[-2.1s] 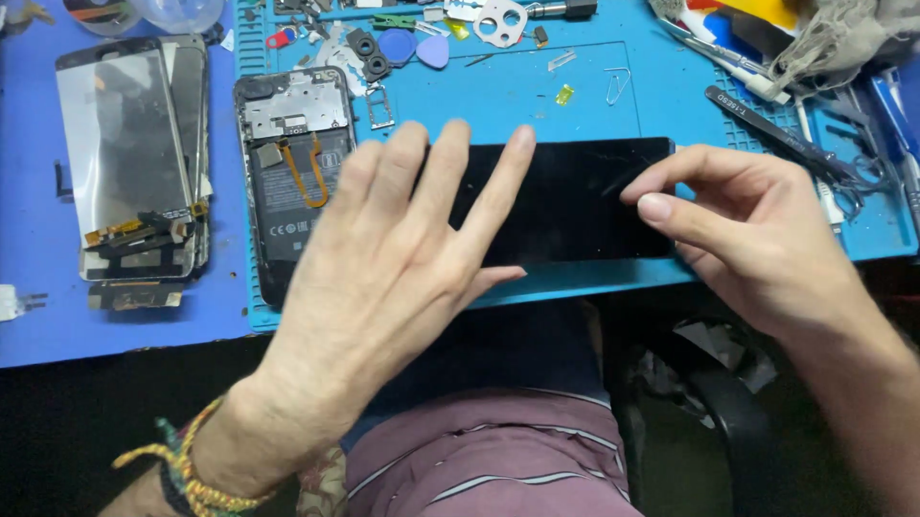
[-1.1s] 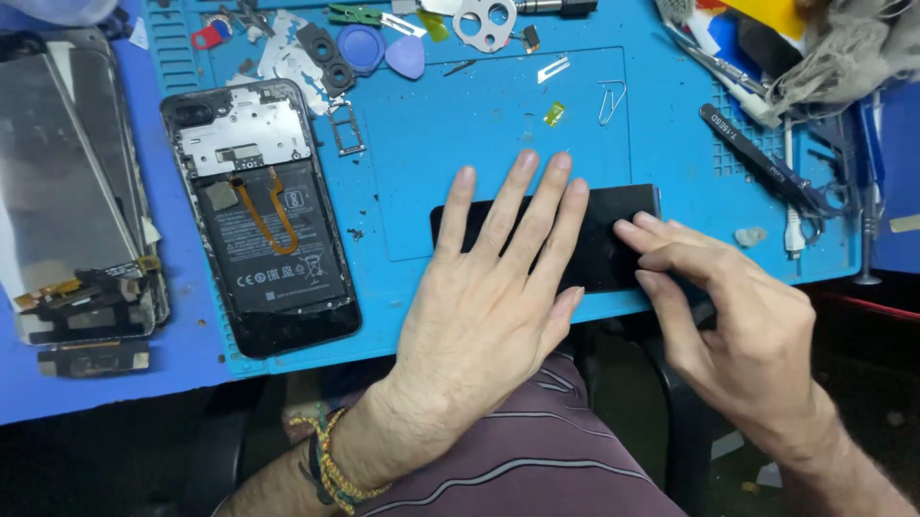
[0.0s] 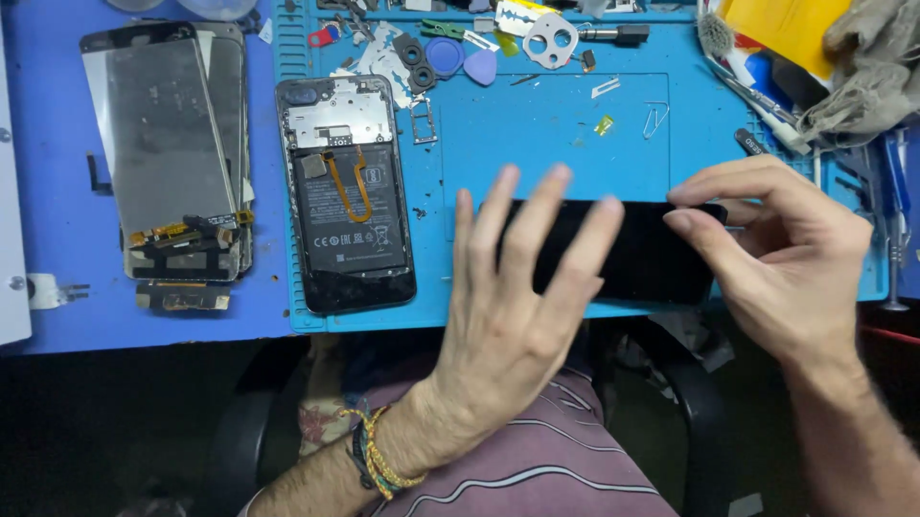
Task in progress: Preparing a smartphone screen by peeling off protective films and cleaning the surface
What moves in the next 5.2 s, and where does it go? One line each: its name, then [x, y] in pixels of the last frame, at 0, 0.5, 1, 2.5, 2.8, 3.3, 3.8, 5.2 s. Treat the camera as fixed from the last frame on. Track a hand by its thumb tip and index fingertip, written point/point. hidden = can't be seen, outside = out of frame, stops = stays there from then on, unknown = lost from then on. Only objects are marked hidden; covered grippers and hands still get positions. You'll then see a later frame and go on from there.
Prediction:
black smartphone screen panel: [604, 251] [666, 187] [613, 198] [611, 176] [610, 210] [557, 193] [518, 185] [566, 223]
small white cleaning wad: hidden hidden hidden hidden hidden hidden [582, 165] [614, 161]
left hand: [593, 270]/[608, 212] [654, 322]/[557, 203] [610, 126]/[703, 69] [542, 125]/[667, 39] [549, 185]/[624, 115] [499, 209]/[448, 136] [456, 208]/[409, 130] [481, 152]/[495, 114]
right hand: [674, 207]/[686, 200] [821, 230]/[833, 239] [705, 244]/[722, 246] [593, 298]/[610, 149] [589, 329]/[647, 130] [585, 336]/[625, 140] [545, 353]/[589, 155] [627, 210]/[623, 139]

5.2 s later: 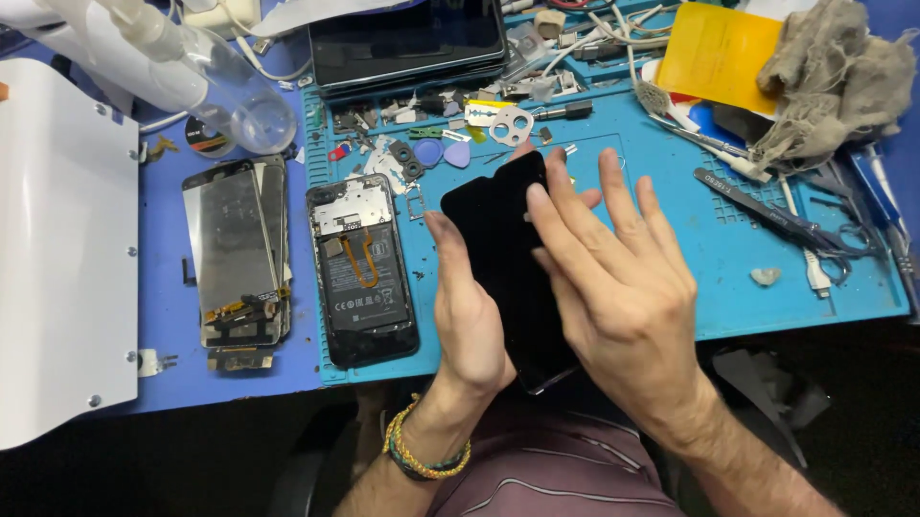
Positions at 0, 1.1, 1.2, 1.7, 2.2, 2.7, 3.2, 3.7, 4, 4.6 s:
black smartphone screen panel: [525, 270] [542, 274] [534, 270] [547, 267] [567, 281] [564, 268] [550, 267] [551, 267] [564, 273] [558, 284]
small white cleaning wad: [529, 217] [537, 190] [538, 188] [554, 165] [590, 203] [546, 217] [533, 221] [525, 216] [536, 205] [526, 204]
left hand: [431, 223]/[461, 191] [454, 242]/[455, 221] [455, 238]/[456, 219] [455, 230]/[464, 213] [489, 208]/[531, 187] [482, 216]/[526, 201] [498, 254]/[543, 181] [477, 210]/[567, 150] [518, 263]/[522, 203] [488, 216]/[583, 165]
right hand: [549, 254]/[530, 200] [518, 292]/[553, 175] [521, 295]/[554, 173] [537, 264]/[559, 154] [609, 192]/[603, 200] [548, 341]/[558, 215] [517, 382]/[558, 202] [502, 393]/[531, 225] [520, 382]/[546, 202] [588, 258]/[554, 241]

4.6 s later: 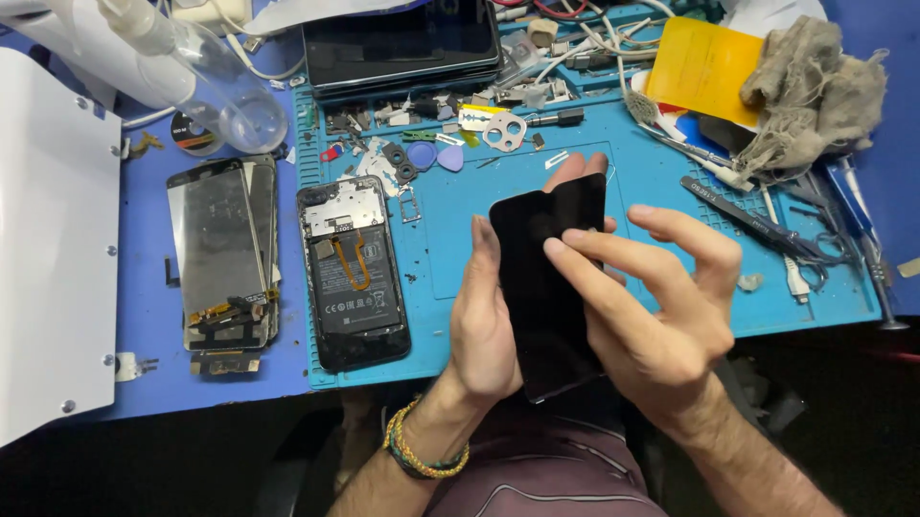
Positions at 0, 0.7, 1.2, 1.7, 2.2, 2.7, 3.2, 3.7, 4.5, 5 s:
black smartphone screen panel: [558, 287] [568, 282] [569, 291] [549, 276] [553, 283] [550, 278] [532, 270] [531, 270] [536, 276] [531, 251]
small white cleaning wad: [529, 208] [518, 206] [536, 223] [502, 226] [507, 211] [491, 209] [469, 227] [468, 233] [499, 236] [554, 315]
left hand: [491, 218]/[582, 171] [498, 237]/[551, 185] [501, 241]/[573, 232] [486, 228]/[565, 171] [484, 227]/[565, 174] [482, 232]/[540, 177] [466, 216]/[543, 152] [468, 221]/[534, 147] [441, 213]/[543, 138] [441, 180]/[569, 167]
right hand: [588, 261]/[555, 244] [516, 352]/[530, 212] [525, 367]/[558, 211] [513, 368]/[531, 223] [506, 359]/[522, 208] [498, 349]/[502, 212] [488, 356]/[485, 229] [498, 350]/[493, 225] [526, 252]/[512, 253] [557, 322]/[562, 303]

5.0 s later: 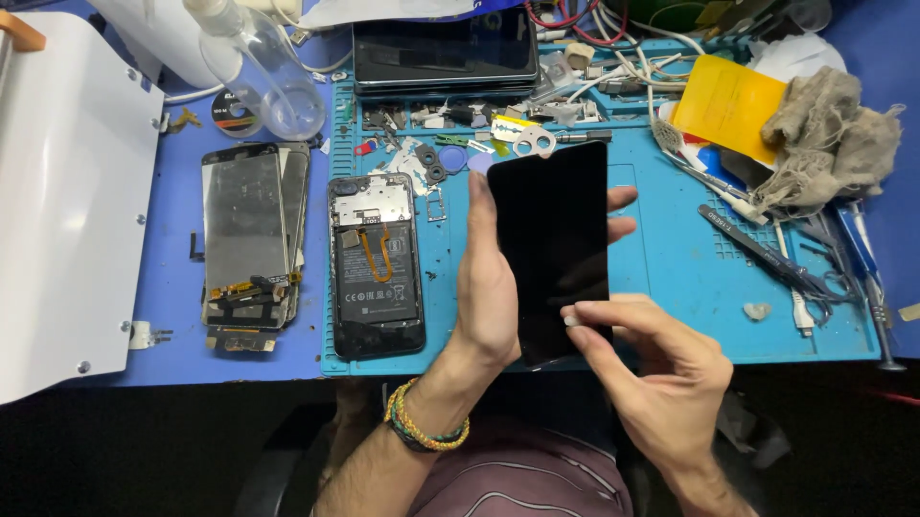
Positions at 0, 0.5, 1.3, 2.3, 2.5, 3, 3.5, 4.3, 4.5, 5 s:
black smartphone screen panel: [556, 254] [606, 247] [601, 245] [563, 236] [568, 239] [573, 249] [572, 250] [555, 230] [570, 242] [566, 228]
small white cleaning wad: [571, 319] [606, 298] [614, 227] [593, 186] [591, 196] [607, 194] [579, 240] [531, 245] [528, 247] [520, 250]
left hand: [478, 178]/[600, 178] [524, 208]/[634, 209] [536, 217]/[599, 203] [527, 274]/[494, 223] [535, 278]/[500, 226] [501, 217]/[549, 189] [511, 204]/[603, 176] [505, 217]/[564, 206] [508, 237]/[535, 197] [513, 233]/[576, 208]
right hand: [573, 326]/[580, 308] [610, 294]/[623, 289] [617, 247]/[619, 223] [546, 335]/[606, 176] [550, 336]/[608, 186] [564, 334]/[610, 189] [608, 246]/[592, 236] [538, 394]/[542, 234] [531, 380]/[542, 228] [527, 361]/[532, 235]

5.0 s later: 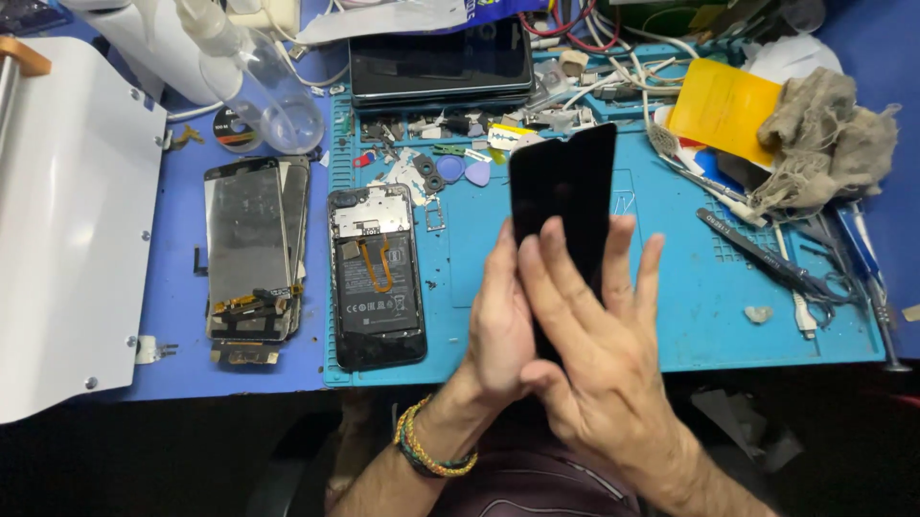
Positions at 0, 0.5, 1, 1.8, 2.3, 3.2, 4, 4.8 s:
black smartphone screen panel: [565, 241] [554, 244] [552, 242] [573, 240] [557, 240] [586, 259] [566, 255] [599, 248]
small white cleaning wad: [519, 265] [511, 268] [511, 270] [515, 267] [517, 265] hidden [650, 307] [571, 266]
left hand: [513, 247]/[575, 220] [507, 246]/[565, 221] [507, 241]/[579, 214] [523, 255]/[582, 223] [512, 250]/[568, 218] [498, 224]/[592, 268] [465, 208]/[614, 184] [525, 221]/[542, 276]
right hand: [528, 376]/[531, 249] [530, 396]/[529, 260] [521, 387]/[528, 256] [523, 384]/[534, 251] [520, 387]/[530, 258] [549, 292]/[556, 287] [623, 301]/[652, 293] [580, 266]/[593, 263]

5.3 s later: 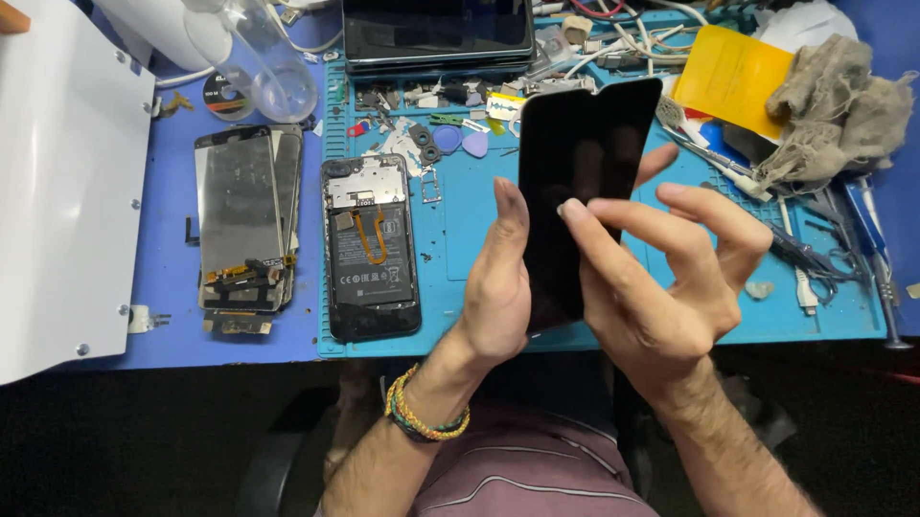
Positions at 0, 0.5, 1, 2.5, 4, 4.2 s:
black smartphone screen panel: [578, 205] [572, 197] [536, 166] [476, 159] [455, 167] [450, 164]
small white cleaning wad: [563, 210] [584, 229] [509, 247] [483, 271] hidden [496, 276]
left hand: [505, 200]/[557, 164] [499, 183]/[596, 165] [476, 190]/[521, 155] [348, 218]/[502, 111] [380, 183]/[514, 109] [382, 179]/[500, 109]
right hand: [604, 215]/[570, 209] [594, 229]/[619, 210] [503, 352]/[526, 231] [499, 361]/[497, 269] [523, 291]/[494, 286] [509, 351]/[488, 274]

